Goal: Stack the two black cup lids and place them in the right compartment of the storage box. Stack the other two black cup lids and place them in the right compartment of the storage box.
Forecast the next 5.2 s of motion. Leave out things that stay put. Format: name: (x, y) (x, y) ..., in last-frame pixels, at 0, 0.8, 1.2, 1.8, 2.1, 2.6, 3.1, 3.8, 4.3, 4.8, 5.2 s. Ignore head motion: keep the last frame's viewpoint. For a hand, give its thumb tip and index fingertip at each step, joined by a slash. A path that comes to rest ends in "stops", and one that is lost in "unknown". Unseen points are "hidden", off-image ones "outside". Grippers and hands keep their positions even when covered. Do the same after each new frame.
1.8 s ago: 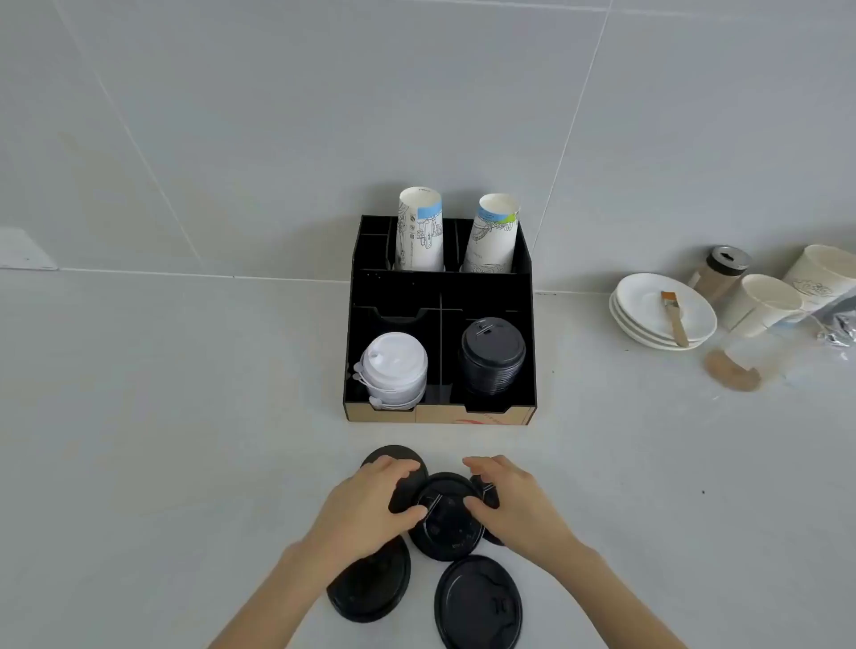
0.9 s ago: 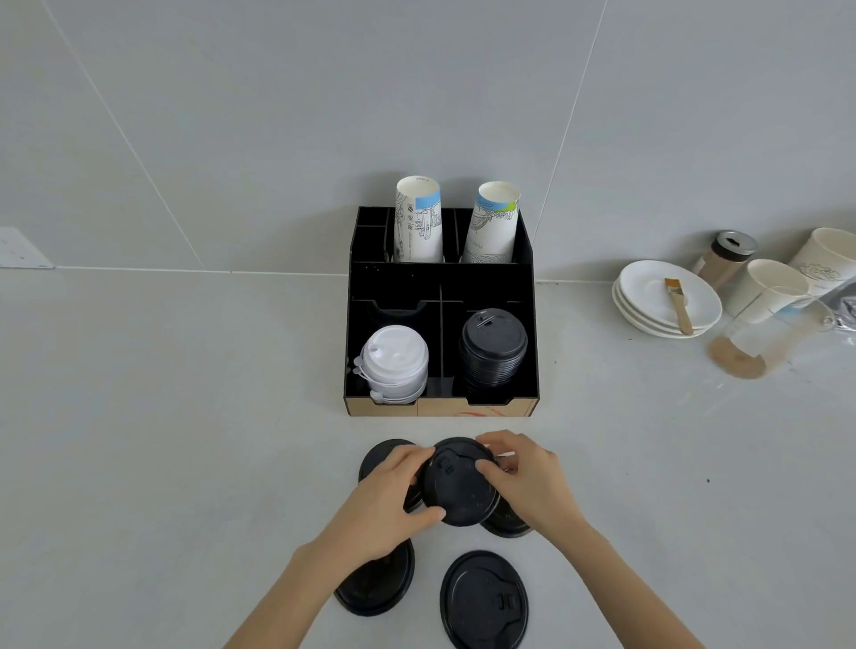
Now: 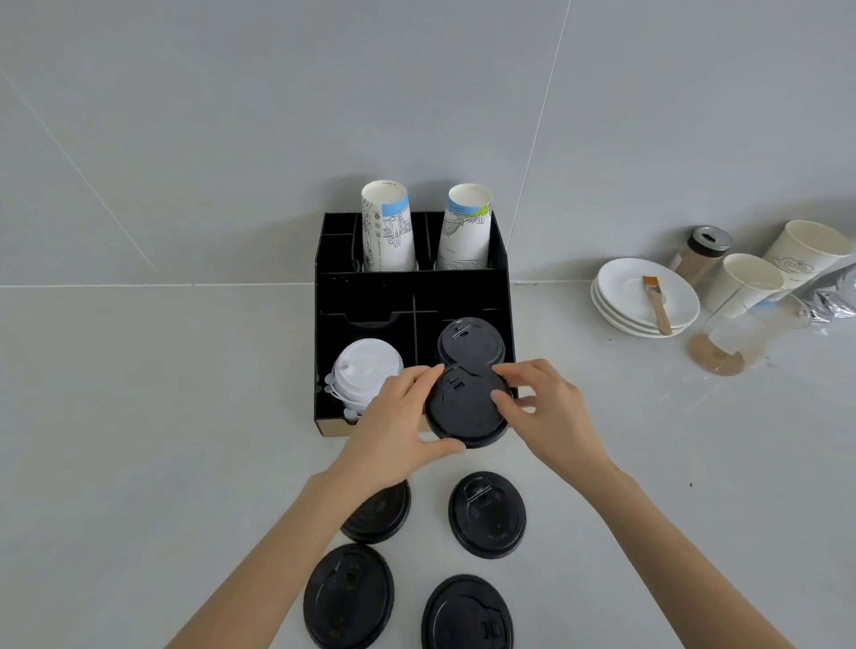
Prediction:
black cup lid: (468, 404) (471, 336) (471, 340) (473, 343) (472, 342) (474, 343) (474, 343) (474, 343) (474, 343) hidden hidden
black cup lid: (487, 514) (487, 514) (487, 514) (487, 514) (487, 514) (487, 514) (488, 513) (488, 478) (493, 397) (481, 337) (473, 335)
left hand: (469, 437)/(446, 355) (472, 364)/(451, 314) (470, 367)/(449, 317) (472, 368)/(453, 316) (464, 368)/(448, 320) (469, 443)/(460, 393) (469, 529)/(459, 471) (480, 500)/(462, 438) (484, 418)/(461, 362) (474, 359)/(449, 314) (468, 356)/(442, 317)
right hand: (496, 385)/(489, 361) (492, 330)/(490, 311) (491, 336)/(490, 314) (496, 348)/(490, 326) (493, 348)/(491, 319) (509, 428)/(504, 384) (512, 527)/(507, 466) (508, 502)/(510, 444) (512, 420)/(516, 362) (499, 358)/(501, 312) (489, 353)/(489, 314)

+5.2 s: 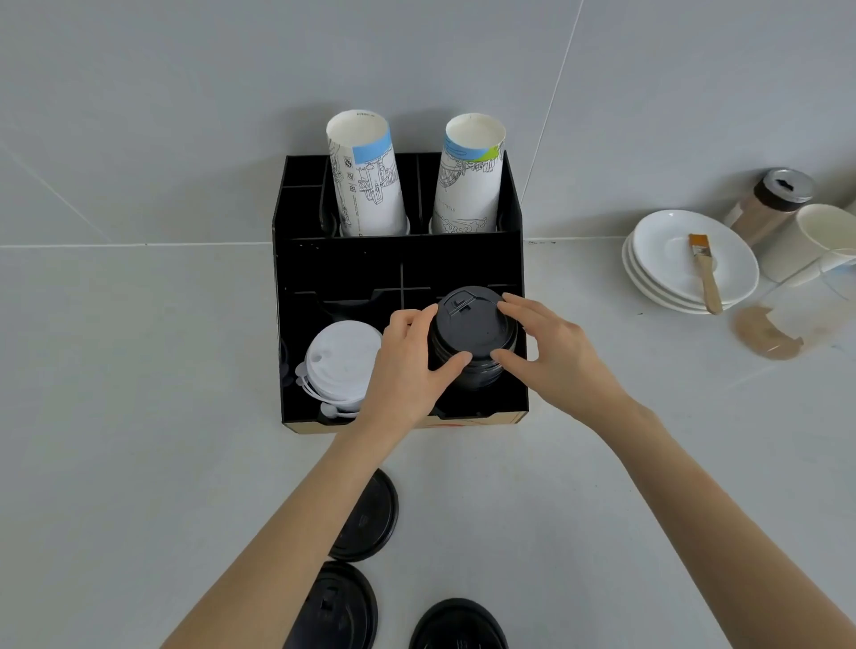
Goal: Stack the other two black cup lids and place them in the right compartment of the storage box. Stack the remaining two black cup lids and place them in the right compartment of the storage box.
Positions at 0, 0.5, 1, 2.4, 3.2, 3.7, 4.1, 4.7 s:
black cup lid: (364, 515) (364, 515) (364, 515) (347, 517) (359, 485) (361, 496) (399, 479) (473, 357)
left hand: (468, 349)/(437, 297) (466, 358)/(435, 302) (466, 356)/(437, 305) (333, 525)/(313, 478) (353, 519)/(324, 450) (371, 533)/(336, 452) (404, 515)/(371, 439) (466, 388)/(442, 320)
right hand: (494, 346)/(496, 295) (492, 354)/(499, 302) (500, 355)/(501, 306) (371, 534)/(351, 457) (358, 513)/(379, 437) (377, 491)/(388, 436) (428, 453)/(427, 412) (511, 348)/(516, 315)

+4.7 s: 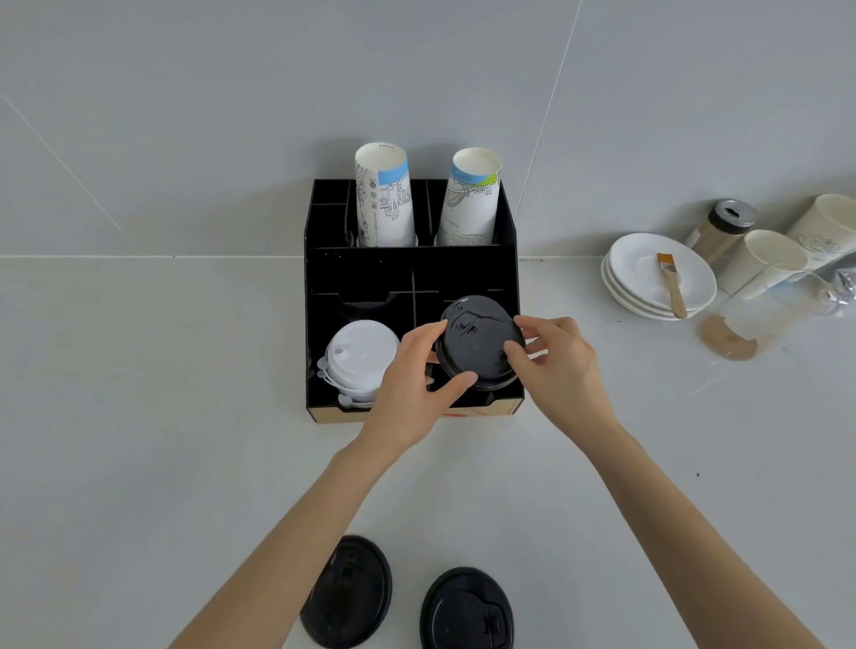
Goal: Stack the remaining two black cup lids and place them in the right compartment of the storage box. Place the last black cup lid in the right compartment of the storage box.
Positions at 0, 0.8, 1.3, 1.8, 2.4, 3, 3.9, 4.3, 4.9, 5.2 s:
black cup lid: (479, 343) (478, 320) (478, 326) stops
black cup lid: (467, 614) (467, 614) (467, 614) (467, 614) (467, 614) (467, 614) (460, 574) (481, 544) (491, 460) (494, 397)
left hand: (474, 368)/(453, 312) (474, 339)/(455, 293) (473, 347)/(453, 298) (472, 350)/(450, 298) (451, 420)/(434, 366) (459, 593)/(453, 516) (479, 629)/(447, 526) (476, 601)/(457, 513) (492, 510)/(470, 427) (493, 434)/(468, 364)
right hand: (511, 334)/(514, 309) (499, 319)/(506, 299) (498, 331)/(507, 302) (497, 331)/(509, 303) (512, 394)/(515, 350) (500, 560)/(499, 503) (498, 614)/(500, 565) (518, 568)/(516, 530) (526, 453)/(513, 427) (527, 374)/(514, 352)

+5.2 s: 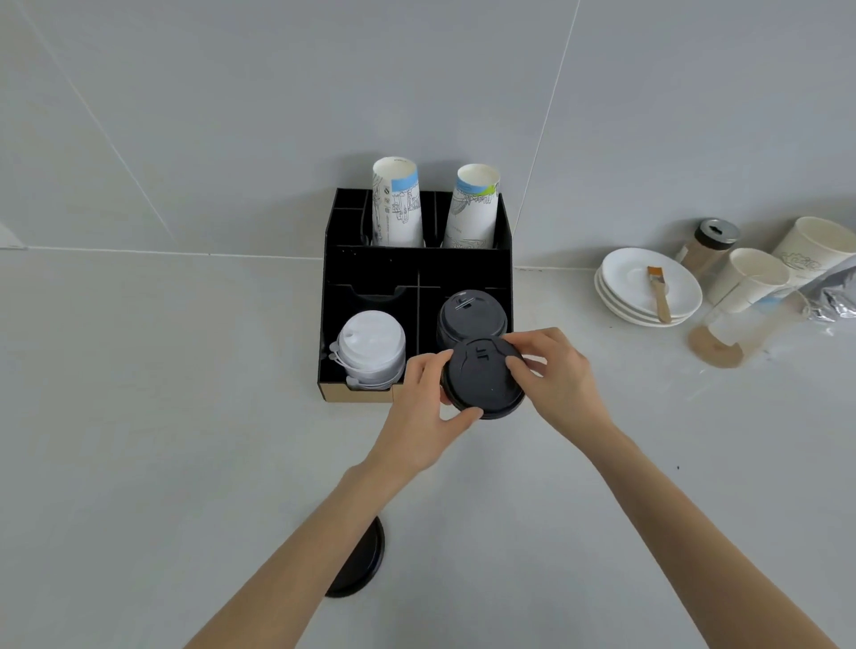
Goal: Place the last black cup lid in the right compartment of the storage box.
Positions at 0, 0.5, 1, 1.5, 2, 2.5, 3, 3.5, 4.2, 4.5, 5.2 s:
black cup lid: (484, 377) (479, 326) (472, 318) stops
black cup lid: (353, 557) (353, 557) (353, 557) (353, 557) (353, 557) (353, 557) (353, 557) (342, 547) (353, 521) (384, 482) (445, 388)
left hand: (479, 402)/(460, 342) (473, 346)/(449, 310) (470, 337)/(442, 305) (471, 334)/(445, 305) (468, 335)/(443, 305) (431, 353)/(408, 321) (342, 466)/(322, 423) (323, 556)/(304, 499) (334, 533)/(324, 489) (362, 511)/(352, 458) (437, 411)/(414, 360)
right hand: (511, 351)/(501, 334) (500, 296)/(490, 284) (486, 296)/(479, 279) (500, 296)/(484, 281) (498, 300)/(485, 281) (473, 326)/(467, 293) (408, 449)/(403, 409) (371, 551)/(376, 499) (379, 522)/(380, 481) (413, 472)/(408, 440) (478, 378)/(476, 347)

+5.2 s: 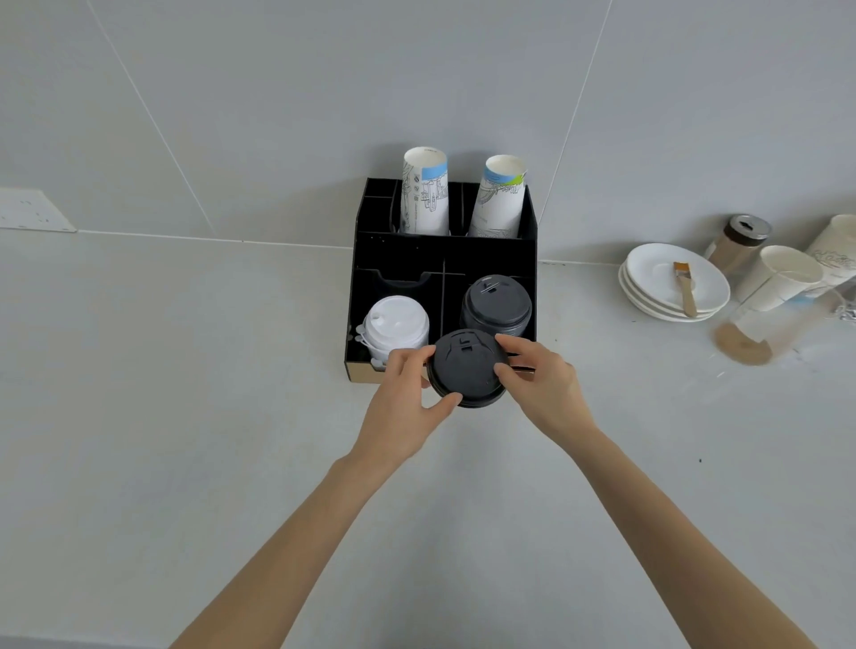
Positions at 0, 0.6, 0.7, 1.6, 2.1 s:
black cup lid: (468, 367) (498, 304) stops
left hand: (461, 387)/(439, 338) (495, 322)/(466, 287) stops
right hand: (501, 357)/(500, 328) (526, 298)/(525, 273) (525, 293)/(525, 268) (506, 305)/(519, 280) (504, 311)/(519, 281)

